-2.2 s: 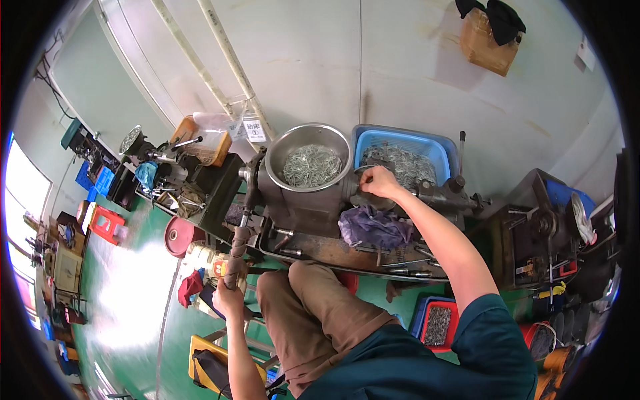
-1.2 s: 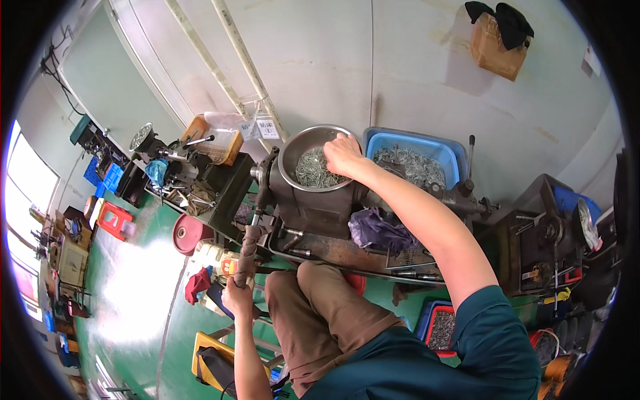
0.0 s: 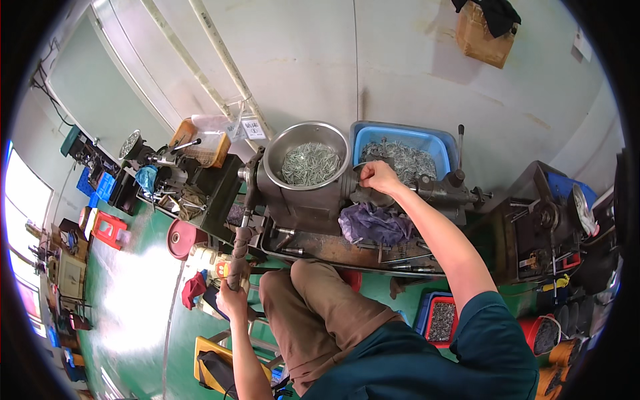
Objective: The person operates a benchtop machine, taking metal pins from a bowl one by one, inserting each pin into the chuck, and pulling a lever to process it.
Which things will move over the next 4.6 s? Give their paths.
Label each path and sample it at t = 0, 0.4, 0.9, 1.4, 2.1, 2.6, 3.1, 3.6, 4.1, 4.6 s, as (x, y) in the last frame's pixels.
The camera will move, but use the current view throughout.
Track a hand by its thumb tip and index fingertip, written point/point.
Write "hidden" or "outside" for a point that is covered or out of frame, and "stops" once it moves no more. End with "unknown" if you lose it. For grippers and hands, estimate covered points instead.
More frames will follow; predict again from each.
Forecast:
long cloth-wrapped lever: (241, 241) (241, 242) (224, 238) (225, 238) (226, 236) (226, 237) (224, 238) (227, 238) (241, 242) (241, 242)
steel lever with black grip: (461, 146) (461, 146) (461, 146) (482, 169) (486, 197) (487, 195) (486, 178) (463, 147) stops
left hand: (238, 289)/(231, 286) (236, 287)/(230, 285) (209, 276)/(206, 273) (212, 276)/(207, 273) (212, 276)/(209, 275) (212, 277)/(209, 273) (212, 277)/(208, 274) (214, 277)/(211, 276) (235, 287)/(230, 286) (235, 286)/(230, 286)
right hand: (365, 186)/(366, 180) (364, 185)/(365, 180) (373, 171)/(375, 167) (477, 163)/(484, 166) (489, 199)/(501, 207) (490, 199)/(502, 208) (484, 180)/(494, 174) (364, 183)/(365, 181) (376, 176)/(379, 172) (320, 156)/(319, 154)

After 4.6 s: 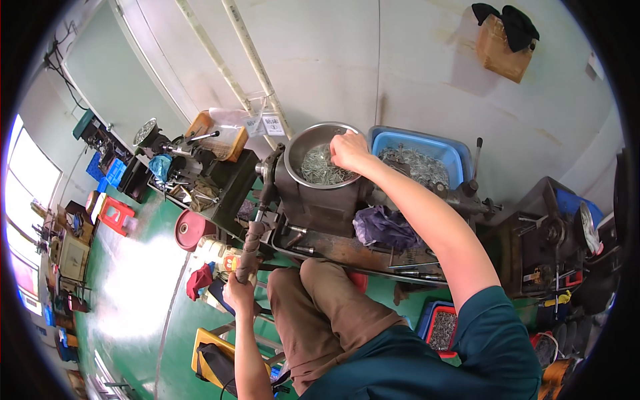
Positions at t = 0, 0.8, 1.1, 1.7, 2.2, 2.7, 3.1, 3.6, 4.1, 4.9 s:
long cloth-wrapped lever: (253, 237) (253, 235) (252, 236) (253, 236) (260, 238) (238, 232) stops
steel lever with black grip: (477, 158) (477, 158) (477, 158) (477, 158) (477, 158) (477, 158) (478, 159) (497, 205) stops
small metal pin: hidden (379, 171) (377, 184) stops
left hand: (243, 281)/(238, 279) (244, 280)/(238, 278) (244, 282)/(238, 279) (245, 282)/(239, 280) (256, 284)/(248, 280) (222, 270)/(218, 267) stops
right hand: (338, 157)/(338, 155) (383, 174)/(384, 170) (381, 188)/(380, 184) (380, 189)/(381, 182) (378, 188)/(382, 183) (379, 183)/(381, 177) (467, 156)/(473, 158) (501, 209)/(512, 218) stops

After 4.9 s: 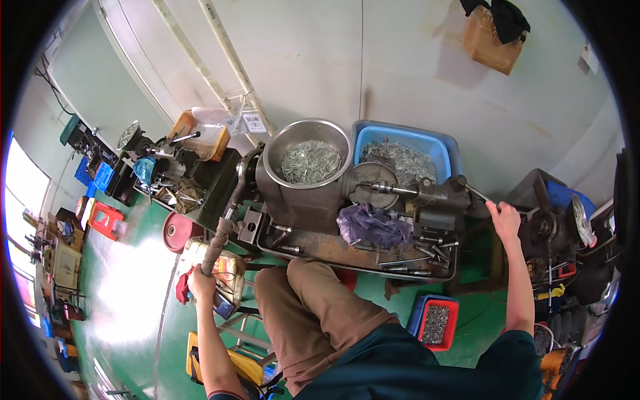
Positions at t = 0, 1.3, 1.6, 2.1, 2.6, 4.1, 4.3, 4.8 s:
long cloth-wrapped lever: (221, 234) (239, 238) (239, 239) (239, 238) (239, 238) (218, 233) stops
steel lever with black grip: (485, 198) (456, 147) (456, 147) (456, 147) (456, 147) (456, 147) (457, 147) (488, 198)
left hand: (207, 273)/(202, 268) (234, 285)/(228, 281) (233, 285)/(228, 281) (234, 285)/(228, 279) (234, 285)/(228, 281) (205, 272)/(201, 268) stops
right hand: (488, 206)/(499, 214) (370, 137)/(376, 136) (322, 154)/(324, 152) (321, 147)/(322, 145) (368, 177)/(368, 173) (392, 160)/(392, 159) (442, 150)/(446, 151) (491, 202)/(502, 208)

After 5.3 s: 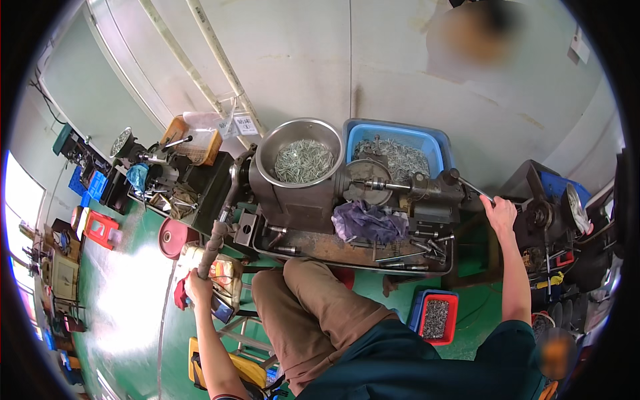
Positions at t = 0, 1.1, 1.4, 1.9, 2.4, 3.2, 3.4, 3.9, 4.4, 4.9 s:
long cloth-wrapped lever: (216, 237) (215, 237) (217, 236) (232, 240) (232, 240) (232, 240) (231, 241) (232, 240) (220, 239) (214, 236)
steel lever with black grip: (481, 194) (471, 159) (450, 142) stops
small metal pin: hidden hidden hidden hidden hidden (357, 139) (357, 171) (351, 179) stops
left hand: (204, 277)/(200, 274) (204, 276)/(200, 274) (205, 278)/(201, 275) (228, 287)/(222, 285) (227, 287)/(221, 285) (227, 286)/(222, 285) (227, 286)/(222, 285) (227, 286)/(222, 286) (209, 279)/(205, 277) (203, 278)/(199, 273)
right hand: (483, 197)/(496, 206) (448, 161)/(456, 155) (363, 180)/(364, 177) (360, 181)/(360, 179) (323, 150)/(321, 151) (356, 140)/(358, 136) (361, 174)/(361, 169) (356, 183)/(356, 178) (355, 183)/(356, 178) (432, 145)/(437, 146)

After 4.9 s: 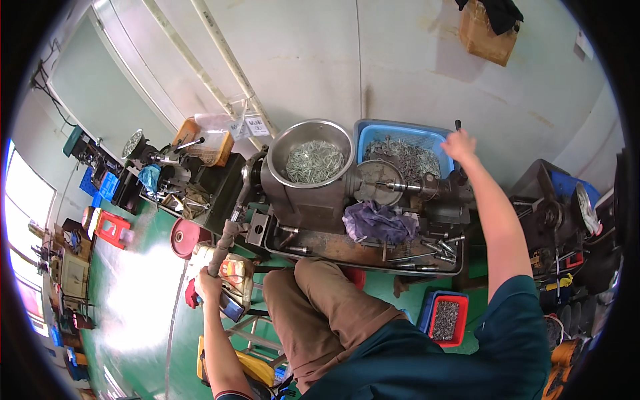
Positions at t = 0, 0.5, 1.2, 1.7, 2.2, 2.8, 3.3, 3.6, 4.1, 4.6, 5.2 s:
long cloth-wrapped lever: (226, 236) (227, 236) (228, 235) (228, 237) (231, 237) (244, 241) (244, 240) (244, 240) (244, 240) (243, 241) (236, 239)
steel lever with black grip: (460, 142) (491, 190) (490, 193) (491, 177) (461, 142) stops
small metal pin: hidden hidden hidden hidden hidden hidden hidden hidden (370, 165) (363, 180) (363, 180)
left hand: (214, 276)/(211, 272) (215, 276)/(211, 273) (216, 275)/(212, 272) (216, 276)/(213, 274) (220, 278)/(216, 275) (238, 286)/(234, 283) (238, 285)/(234, 285) (238, 285)/(234, 285) (238, 285)/(234, 284) (238, 285)/(234, 284) (227, 280)/(223, 280)
right hand: (443, 145)/(447, 146) (494, 193)/(506, 202) (494, 197)/(505, 206) (491, 178)/(500, 173) (368, 181)/(369, 178) (386, 161)/(387, 156) (329, 159)/(325, 157) (325, 157)/(323, 155) (373, 167)/(374, 162) (369, 183)/(369, 178) (368, 183)/(369, 178)

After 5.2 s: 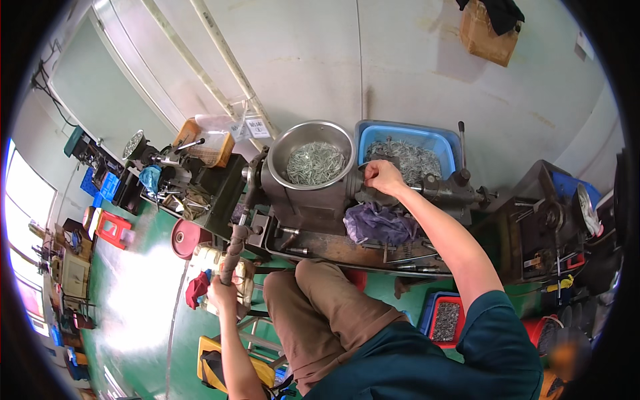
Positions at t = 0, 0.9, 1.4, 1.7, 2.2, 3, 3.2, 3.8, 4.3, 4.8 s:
steel lever with black grip: (463, 143) (491, 184) (492, 194) (492, 195) (491, 189) (460, 142) stops
left hand: (227, 281)/(224, 281) (217, 276)/(213, 274) (216, 276)/(213, 274) (216, 276)/(213, 273) (217, 277)/(213, 274) (235, 284)/(230, 285) (242, 288)/(235, 285) stops
right hand: (369, 185)/(370, 179) (495, 184)/(504, 187) (494, 197)/(506, 205) (493, 198)/(506, 207) (494, 194)/(504, 194) (368, 185)/(370, 182) (368, 185)/(368, 182) (334, 138)/(334, 137) (331, 144)/(332, 142) (372, 178)/(375, 176)

